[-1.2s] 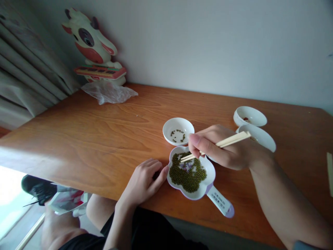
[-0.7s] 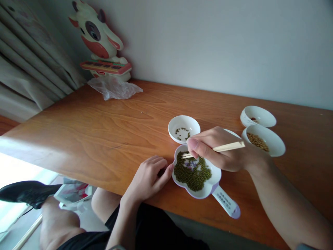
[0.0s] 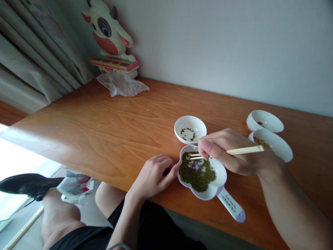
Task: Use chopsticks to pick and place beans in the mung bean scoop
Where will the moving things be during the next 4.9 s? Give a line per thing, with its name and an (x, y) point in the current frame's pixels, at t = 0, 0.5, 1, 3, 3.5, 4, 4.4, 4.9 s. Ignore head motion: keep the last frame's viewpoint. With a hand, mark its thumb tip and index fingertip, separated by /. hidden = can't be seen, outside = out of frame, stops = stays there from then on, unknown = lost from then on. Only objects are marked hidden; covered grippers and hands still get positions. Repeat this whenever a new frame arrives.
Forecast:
pair of wooden chopsticks: (226, 153) (223, 153) (223, 154) (278, 153) (310, 136) (238, 151) (223, 154) (223, 156)
right hand: (201, 146)/(212, 160) (198, 146)/(209, 161) (198, 147)/(210, 161) (242, 136)/(239, 157) (273, 112)/(269, 139) (211, 141)/(225, 158) (199, 146)/(216, 161) (198, 147)/(214, 162)

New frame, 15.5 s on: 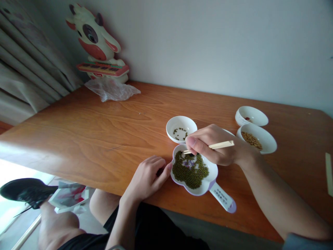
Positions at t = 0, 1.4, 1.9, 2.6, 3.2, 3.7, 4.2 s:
pair of wooden chopsticks: (209, 147) (215, 144) (212, 145) (211, 145) (213, 146) stops

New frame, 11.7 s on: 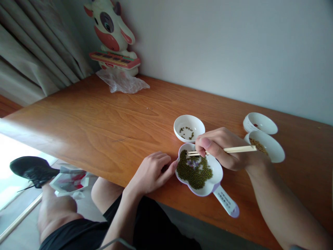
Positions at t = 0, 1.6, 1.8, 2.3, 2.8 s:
pair of wooden chopsticks: (222, 151) (296, 155) (293, 189) (252, 222) (256, 211)
right hand: (200, 141)/(207, 157) outside/(297, 168) (319, 179)/(276, 190) (262, 215)/(242, 217) (259, 200)/(253, 187)

